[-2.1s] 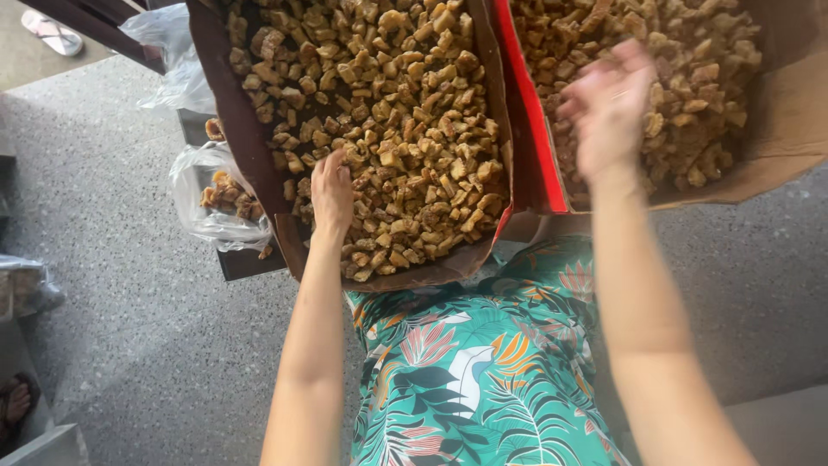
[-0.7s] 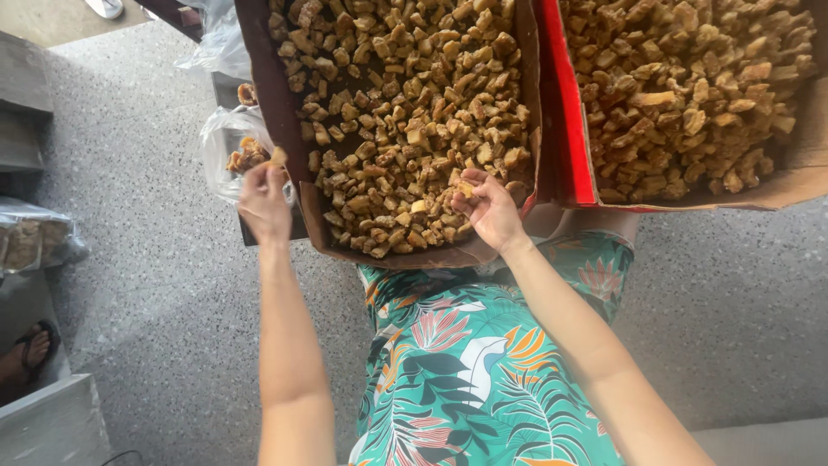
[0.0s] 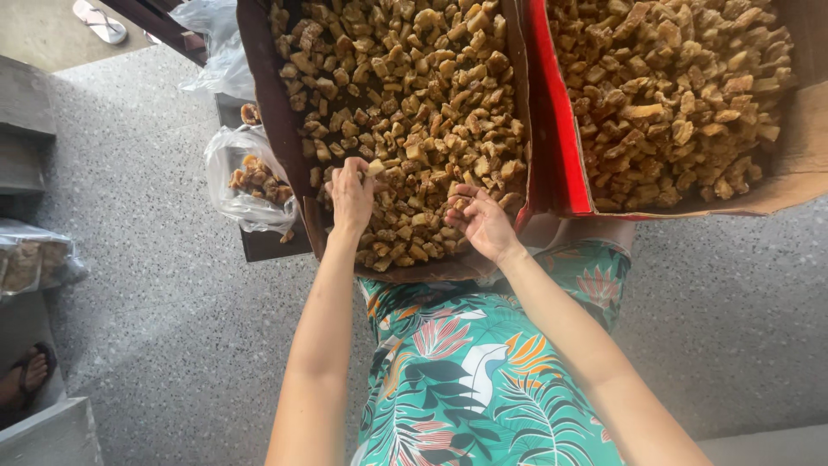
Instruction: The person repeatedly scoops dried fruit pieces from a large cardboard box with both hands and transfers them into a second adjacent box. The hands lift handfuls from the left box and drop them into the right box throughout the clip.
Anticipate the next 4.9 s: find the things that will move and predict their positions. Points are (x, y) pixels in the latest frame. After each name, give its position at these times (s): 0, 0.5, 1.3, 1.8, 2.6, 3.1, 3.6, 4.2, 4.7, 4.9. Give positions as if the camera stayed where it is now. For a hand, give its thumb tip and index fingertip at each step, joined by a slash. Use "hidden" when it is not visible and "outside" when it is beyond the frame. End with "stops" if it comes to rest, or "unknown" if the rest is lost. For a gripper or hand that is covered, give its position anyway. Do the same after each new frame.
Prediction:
handful of dried fruit pieces: (461, 203) (457, 207) (456, 207) (470, 211) (474, 223) (470, 201) (459, 178) (474, 180) stops
pale dried fruit piece: (374, 168) (388, 189) hidden hidden hidden hidden hidden hidden hidden hidden
left hand: (372, 177)/(364, 165) (387, 194)/(386, 184) (263, 208)/(221, 184) (364, 184)/(330, 148) (510, 194)/(506, 145) (437, 219)/(421, 190) (439, 189)/(437, 157) (390, 197)/(369, 167) (422, 172)/(416, 160) (475, 157)/(470, 141)
right hand: (468, 210)/(459, 188) (467, 206)/(458, 187) (468, 201)/(459, 186) (470, 193)/(462, 184) (465, 224)/(461, 213) (474, 194)/(473, 176) (497, 157)/(471, 153) (503, 151)/(473, 143) (502, 148)/(466, 142) (496, 148)/(455, 150)

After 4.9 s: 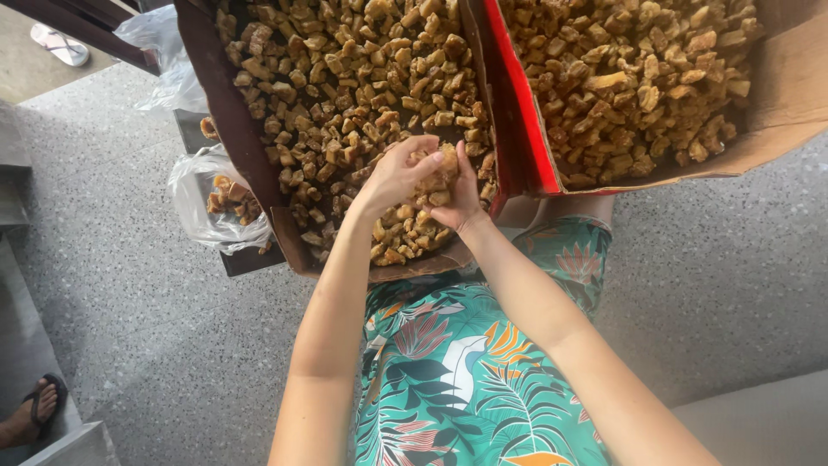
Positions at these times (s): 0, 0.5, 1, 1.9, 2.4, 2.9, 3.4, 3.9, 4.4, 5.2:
handful of dried fruit pieces: (439, 177) (439, 173) (441, 173) (446, 173) (448, 168) (647, 69) hidden hidden hidden hidden
left hand: (439, 157)/(435, 139) (408, 193)/(403, 154) (373, 186)/(369, 161) (433, 189)/(439, 155) (408, 233)/(377, 189) (420, 262)/(405, 217) (417, 247)/(405, 207) (427, 161)/(427, 150) (395, 193)/(386, 163) (411, 223)/(395, 190)
right hand: (463, 143)/(422, 150) (471, 143)/(436, 139) (469, 144)/(439, 138) (469, 143)/(433, 141) (476, 138)/(448, 134) (674, 32)/(677, 12) (482, 119)/(476, 113) (460, 148)/(433, 151) (464, 144)/(440, 136) (461, 145)/(447, 137)

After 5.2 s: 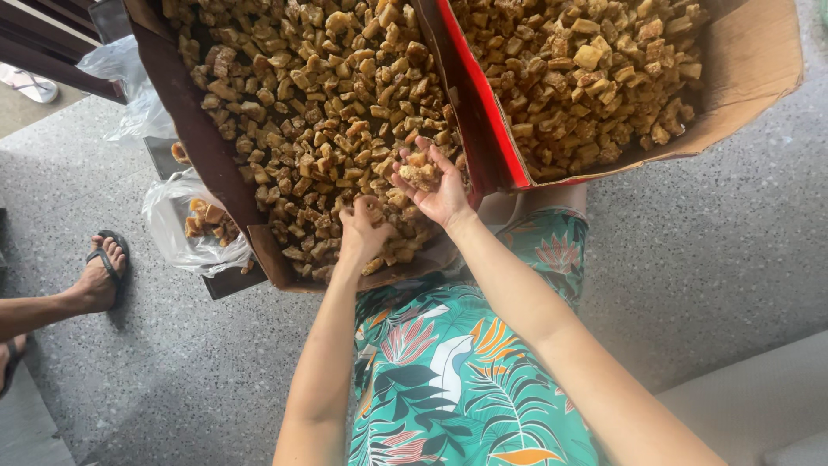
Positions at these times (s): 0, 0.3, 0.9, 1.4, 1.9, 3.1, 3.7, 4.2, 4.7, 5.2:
handful of dried fruit pieces: (419, 172) (418, 174) (413, 174) (416, 178) (482, 136) hidden hidden hidden hidden hidden
left hand: (393, 228)/(374, 197) (405, 208)/(409, 176) (370, 174)/(382, 130) (357, 214)/(342, 181) (391, 272)/(350, 223) (322, 214)/(319, 187) (350, 199)/(331, 164) (350, 176)/(355, 157) (361, 179)/(354, 147) (387, 202)/(373, 176)
right hand: (434, 147)/(420, 140) (442, 143)/(417, 140) (445, 140)/(409, 138) (436, 145)/(411, 143) (513, 96)/(487, 111) (395, 195)/(396, 187) (426, 148)/(390, 154) (429, 147)/(393, 150) (428, 147)/(387, 152) (423, 151)/(397, 154)

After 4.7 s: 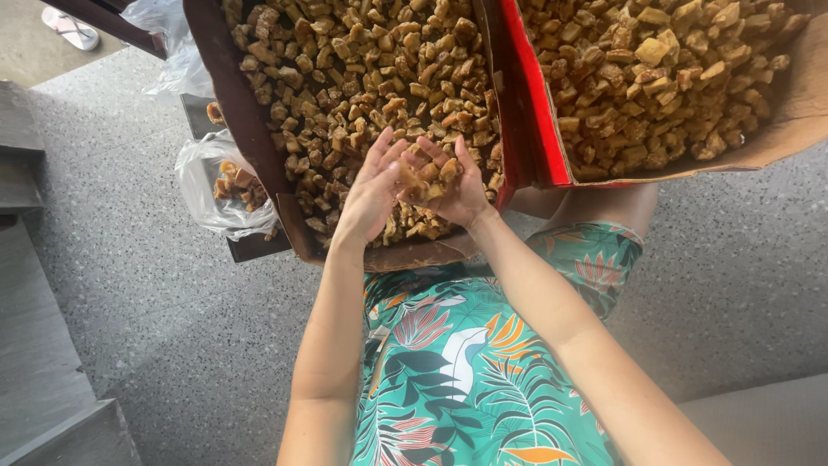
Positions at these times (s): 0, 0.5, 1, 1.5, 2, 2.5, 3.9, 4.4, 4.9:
handful of dried fruit pieces: (430, 179) (431, 170) (418, 185) (416, 190) (434, 177) (425, 183) (434, 168) (444, 167) (435, 181)
golden dried fruit piece: hidden hidden hidden hidden hidden hidden (439, 196) (424, 195) (219, 207)
left hand: (392, 164)/(388, 130) (416, 190)/(404, 162) (395, 175)/(401, 171) (387, 165)/(403, 174) (412, 183)/(409, 163) (402, 188)/(392, 171) (438, 206)/(437, 192) (413, 200)/(425, 191) (231, 211)/(211, 205)
right hand: (464, 137)/(421, 139) (457, 141)/(430, 142) (418, 177)/(406, 169) (423, 172)/(404, 180) (452, 151)/(423, 153) (431, 170)/(416, 152) (457, 145)/(436, 149) (465, 146)/(442, 142) (448, 160)/(435, 159)

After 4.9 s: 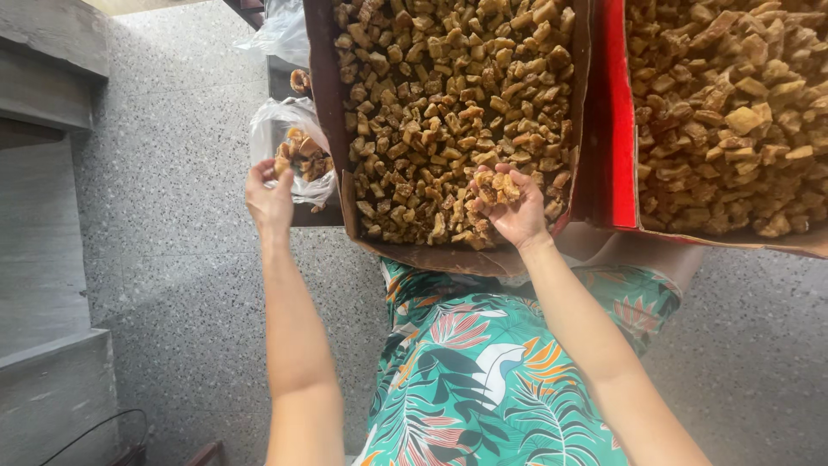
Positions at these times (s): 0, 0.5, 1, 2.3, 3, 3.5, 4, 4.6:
handful of dried fruit pieces: (495, 189) (529, 186) (525, 174) (510, 172) (506, 177) stops
left hand: (291, 173)/(273, 162) (373, 158)/(371, 142) (466, 238)/(470, 201) (443, 192)/(448, 171) (492, 151)/(506, 127) (414, 128)/(421, 108) (427, 146)/(423, 123) (482, 166)/(490, 153)
right hand: (514, 171)/(501, 168) (555, 156)/(536, 154) (563, 155)/(538, 142) (538, 149)/(519, 134) (543, 150)/(506, 145) (545, 151)/(514, 145) (543, 152)/(515, 144) (537, 151)/(508, 144)

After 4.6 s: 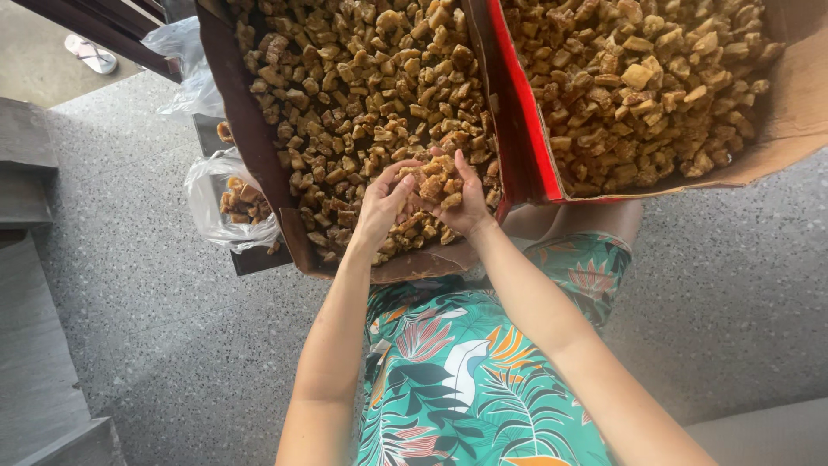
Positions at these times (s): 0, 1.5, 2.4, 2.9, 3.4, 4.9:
handful of dried fruit pieces: (440, 181) (440, 176) (443, 175) (491, 151) hidden hidden
left hand: (413, 176)/(418, 162) (405, 182)/(412, 161) (467, 183)/(449, 137) (361, 209)/(344, 192) (363, 205)/(331, 188) (379, 233)/(349, 204)
right hand: (463, 150)/(435, 149) (476, 148)/(446, 143) (475, 152)/(437, 158) (518, 125)/(501, 117) outside (464, 153)/(433, 154)

